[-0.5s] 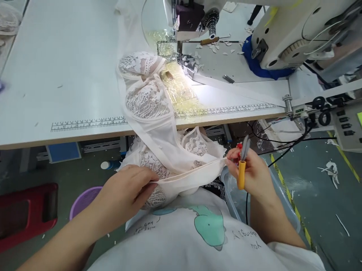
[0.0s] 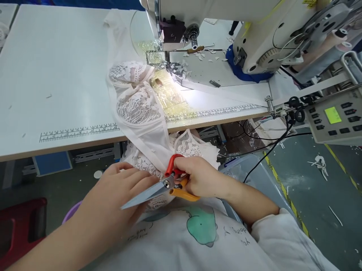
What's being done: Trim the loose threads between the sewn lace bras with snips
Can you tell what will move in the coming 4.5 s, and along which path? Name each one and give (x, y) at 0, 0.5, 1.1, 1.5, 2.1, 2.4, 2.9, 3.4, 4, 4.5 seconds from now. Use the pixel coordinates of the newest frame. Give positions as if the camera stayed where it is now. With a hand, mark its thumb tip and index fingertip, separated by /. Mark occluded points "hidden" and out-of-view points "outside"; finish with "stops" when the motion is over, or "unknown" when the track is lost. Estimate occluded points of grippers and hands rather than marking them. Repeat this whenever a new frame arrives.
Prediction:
red and yellow handled scissors: (169, 184) (182, 177) (187, 182) (189, 181) (191, 187) (193, 185) (194, 189) (196, 182) (197, 177) (193, 182)
pale pink lace bra: (158, 192) (150, 195) (148, 201) (152, 191) (152, 194) (154, 192) (151, 196) (155, 186) (154, 185) (151, 186)
left hand: (150, 190)/(156, 191) (111, 192)/(125, 190) (109, 196)/(107, 218) (129, 175)/(124, 181) (135, 175)/(136, 176) (143, 168)/(141, 161) (147, 174)/(144, 178) (144, 158)/(142, 155) (160, 148)/(156, 151) (149, 152)/(143, 166)
right hand: (182, 185)/(168, 181) (187, 184)/(179, 178) (194, 186)/(183, 183) (194, 183)/(188, 182) (195, 186)/(190, 187) (187, 191)/(191, 185) (186, 194)/(193, 189) (182, 186)/(189, 181) (185, 183)/(196, 178) (181, 186)/(191, 184)

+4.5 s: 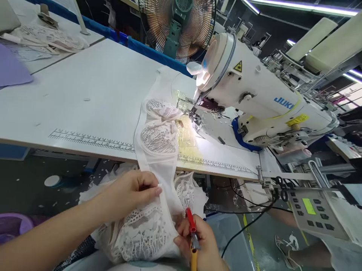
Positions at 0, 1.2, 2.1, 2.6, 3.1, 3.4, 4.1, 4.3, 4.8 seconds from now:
red and yellow handled scissors: (193, 239) (197, 190) (199, 187) (216, 164) (219, 159) stops
pale pink lace bra: (144, 230) (164, 233) (157, 225) (119, 228) (120, 234) (114, 237) (118, 215) (119, 214) (128, 214)
left hand: (161, 188)/(149, 201) (174, 198)/(169, 211) (179, 194)/(163, 209) (133, 169)/(130, 178) (136, 180)/(131, 189) (135, 181)/(129, 193) (119, 174)/(113, 171) (115, 179)/(111, 174) (125, 178)/(117, 180)
right hand: (173, 239)/(183, 239) (173, 198)/(186, 196) (174, 190)/(186, 192) (216, 167)/(217, 165) (164, 192)/(160, 177) (137, 198)/(141, 203) (146, 213)/(143, 203) (146, 213)/(142, 207) (149, 215)/(146, 215)

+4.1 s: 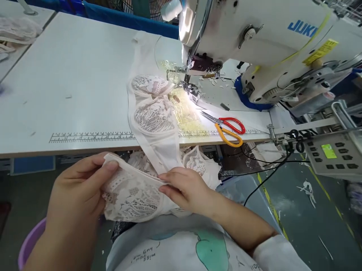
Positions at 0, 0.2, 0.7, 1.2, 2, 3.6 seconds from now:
pale pink lace bra: (135, 196) (135, 195) (143, 193) (136, 208) (133, 210) (93, 131)
left hand: (122, 162)/(117, 159) (120, 166)/(115, 163) (129, 163)/(122, 167) (136, 167)/(130, 171) (129, 167)/(122, 172) (92, 84)/(98, 88)
right hand: (160, 189)/(156, 182) (161, 189)/(156, 185) (164, 190)/(162, 191) (164, 211)/(168, 209) (169, 212)/(176, 220) (112, 72)/(119, 78)

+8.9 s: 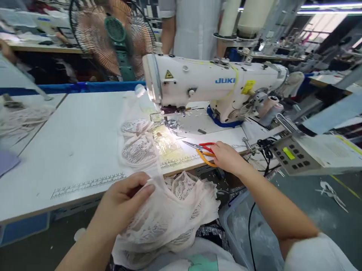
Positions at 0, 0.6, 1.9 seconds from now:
red and yellow handled scissors: (203, 150) (201, 197) (195, 207)
left hand: (154, 186)/(148, 194) (169, 188)/(161, 201) (170, 195)/(161, 202)
right hand: (215, 158)/(209, 154) (200, 229)/(196, 206) (196, 237)/(203, 214)

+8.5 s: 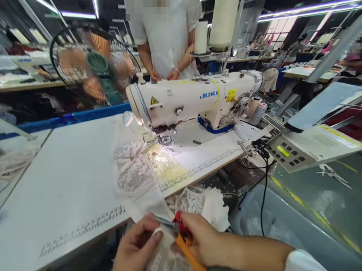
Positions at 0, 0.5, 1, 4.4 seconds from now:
red and yellow handled scissors: (179, 233) (197, 244) (199, 242) hidden
pale pink lace bra: (164, 254) outside outside hidden
left hand: (164, 229)/(157, 236) (155, 234)/(150, 237) (141, 233)/(134, 237) unknown
right hand: (171, 255)/(181, 237) (188, 250)/(201, 245) (186, 247)/(202, 244) unknown

